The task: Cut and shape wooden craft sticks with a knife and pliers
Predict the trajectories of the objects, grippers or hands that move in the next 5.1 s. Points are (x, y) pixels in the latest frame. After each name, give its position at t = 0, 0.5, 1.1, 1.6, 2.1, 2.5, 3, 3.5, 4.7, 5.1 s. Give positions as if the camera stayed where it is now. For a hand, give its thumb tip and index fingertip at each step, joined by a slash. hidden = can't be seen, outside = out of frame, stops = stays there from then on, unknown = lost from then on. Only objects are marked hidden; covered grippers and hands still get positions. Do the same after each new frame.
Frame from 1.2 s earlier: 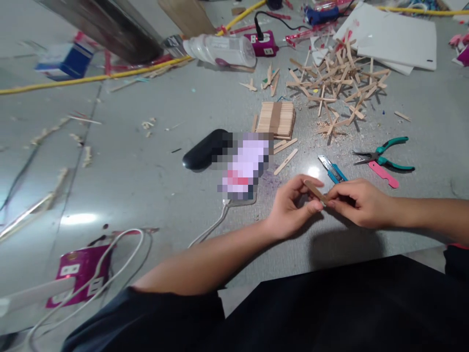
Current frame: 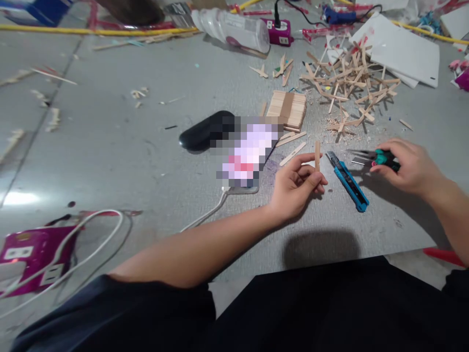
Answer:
wooden craft stick: (317, 161) (326, 170) stops
teal-handled needle-nose pliers: (378, 157) (359, 180) stops
left hand: (325, 176)/(320, 160) (326, 184)/(328, 165) (326, 187)/(331, 168) (327, 188)/(332, 168) (327, 189)/(332, 169) (331, 189)/(331, 176) (329, 185)/(327, 173) (328, 187)/(328, 173) (328, 184)/(327, 171) (331, 183)/(328, 171)
right hand: (370, 169)/(374, 153) (354, 192)/(355, 178) (354, 192)/(353, 180) (353, 192)/(353, 182) (352, 193)/(352, 185) (353, 194)/(352, 189) (349, 194)/(350, 185) (350, 195)/(348, 186) (349, 194)/(350, 186) (351, 192)/(355, 183)

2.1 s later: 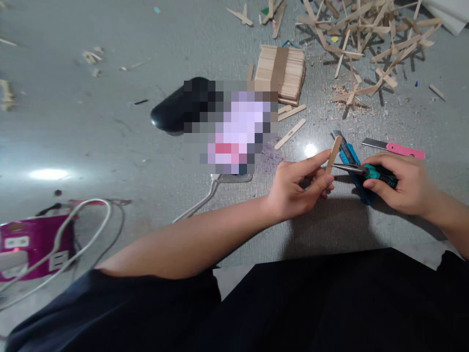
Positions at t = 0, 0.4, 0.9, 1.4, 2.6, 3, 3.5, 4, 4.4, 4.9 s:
left hand: (331, 178)/(338, 154) (335, 180)/(337, 163) (333, 174)/(332, 158) (332, 177)/(333, 159) (333, 174)/(332, 156) (336, 173)/(333, 157) (337, 174)/(334, 161) (337, 172)/(330, 157) (334, 177)/(330, 162) (333, 178)/(330, 163)
right hand: (360, 184)/(360, 173) (361, 184)/(361, 177) (357, 185)/(358, 172) (358, 187)/(357, 174) (357, 185)/(358, 174) (359, 182)/(364, 170) (358, 182)/(367, 165) (358, 186)/(363, 171) stops

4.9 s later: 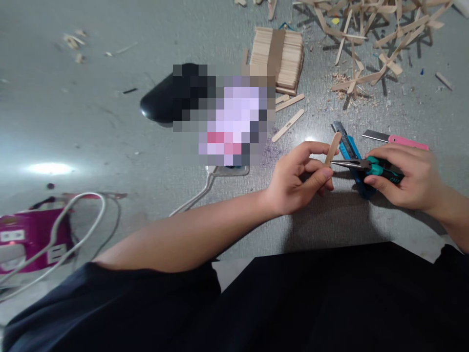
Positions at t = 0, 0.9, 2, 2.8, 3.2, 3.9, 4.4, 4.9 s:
blue utility knife: (353, 158) (353, 158) (353, 158) (357, 147) (361, 146) stops
wooden craft stick: (331, 154) (331, 156) (325, 147) (317, 137) (325, 146) (332, 153) (333, 155) (334, 160)
teal-handled needle-nose pliers: (370, 166) (370, 167) (386, 154) (374, 153) (372, 165) (372, 171) (371, 174) (372, 177)
left hand: (332, 172)/(330, 156) (332, 174)/(333, 157) (329, 166)/(326, 142) (323, 159)/(313, 134) (330, 165)/(322, 138) (334, 174)/(331, 149) (332, 175)/(332, 151) (333, 175)/(332, 157)
right hand: (360, 181)/(363, 166) (362, 181)/(363, 164) (370, 168)/(375, 154) (368, 158)/(371, 141) (365, 177)/(367, 158) (363, 182)/(365, 166) (363, 186)/(361, 171) (362, 190)/(364, 180)

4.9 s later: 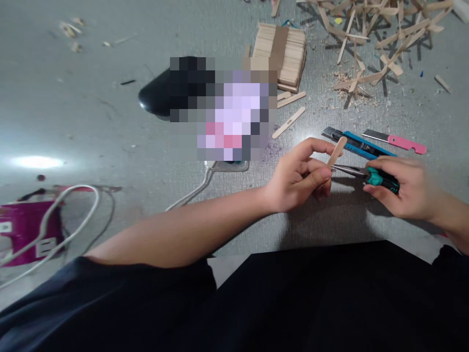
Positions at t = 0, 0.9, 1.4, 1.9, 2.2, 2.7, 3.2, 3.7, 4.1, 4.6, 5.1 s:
wooden craft stick: (334, 157) (332, 151) (333, 151) (332, 151) (333, 151) (334, 152) (336, 159) (334, 155) (334, 151) (333, 151) (319, 138)
teal-handled needle-nose pliers: (371, 176) (369, 170) (370, 171) (369, 172) (369, 171) (369, 172) (371, 175) (369, 173) (369, 170) (369, 169) (376, 163)
left hand: (333, 172)/(332, 155) (333, 169)/(330, 151) (334, 169)/(330, 150) (332, 168)/(330, 149) (334, 169)/(332, 149) (333, 170)/(333, 150) (335, 174)/(337, 161) (331, 170)/(334, 156) (334, 168)/(332, 155) (335, 166)/(332, 152) (325, 153)/(320, 138)
right hand: (361, 188)/(362, 179) (358, 180)/(363, 164) (361, 185)/(362, 171) (359, 183)/(361, 172) (359, 184)/(361, 171) (359, 185)/(361, 173) (360, 187)/(364, 179) (359, 184)/(362, 176) (358, 184)/(361, 167) (359, 179)/(362, 162) (366, 175)/(367, 156)

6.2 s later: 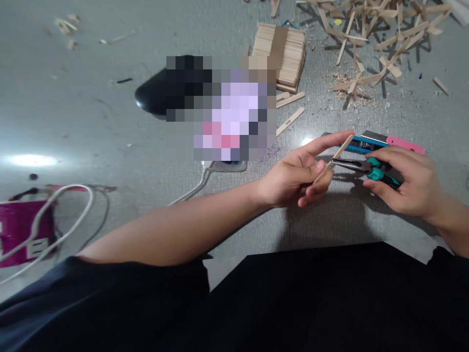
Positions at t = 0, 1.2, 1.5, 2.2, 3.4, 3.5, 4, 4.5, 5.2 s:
wooden craft stick: (333, 159) (320, 138) (310, 133) (321, 151) (321, 162) (322, 163) (327, 166) (330, 168) (327, 164)
teal-handled needle-nose pliers: (372, 169) (357, 171) (350, 174) (353, 185) stops
small pink-handled knife: (394, 142) (394, 142) (394, 142) (395, 139) (352, 167) stops
left hand: (332, 165)/(353, 137) (320, 152)/(316, 115) (308, 146)/(310, 112) (330, 172)/(317, 107) (316, 185)/(340, 136) (314, 185)/(340, 137) (328, 183)/(340, 138) (333, 188)/(341, 144) (335, 180)/(343, 148)
right hand: (360, 183)/(362, 163) (358, 181)/(351, 164) (351, 183)/(349, 170) (398, 144)/(398, 142) (340, 172)/(352, 171) (339, 173)/(351, 171) (339, 172)/(357, 168) (343, 167)/(355, 169) (342, 171)/(352, 172)

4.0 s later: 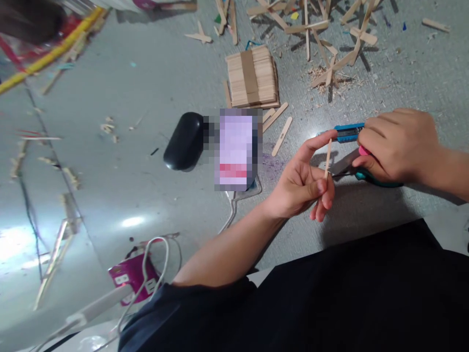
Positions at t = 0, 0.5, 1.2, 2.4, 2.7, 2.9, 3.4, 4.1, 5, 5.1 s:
wooden craft stick: (328, 163) (333, 163) (327, 162) (332, 162) (329, 164) (327, 163) (325, 163) (327, 161) (340, 166) (340, 165)
left hand: (331, 182)/(334, 129) (340, 183)/(337, 134) (337, 177)/(340, 139) (337, 181)/(348, 140) (325, 180)/(349, 145) (317, 177)/(346, 143) (315, 181)/(347, 145) (321, 183)/(345, 140) (356, 193)/(337, 200) (357, 189)/(337, 201)
right hand: (342, 164)/(363, 152) (346, 158)/(362, 153) (345, 162)/(359, 157) (351, 164)/(368, 157) (354, 166)/(366, 156) (353, 165)/(364, 156) (351, 167)/(365, 158) (349, 162)/(365, 155) (349, 159)/(360, 156) (350, 158)/(357, 158)

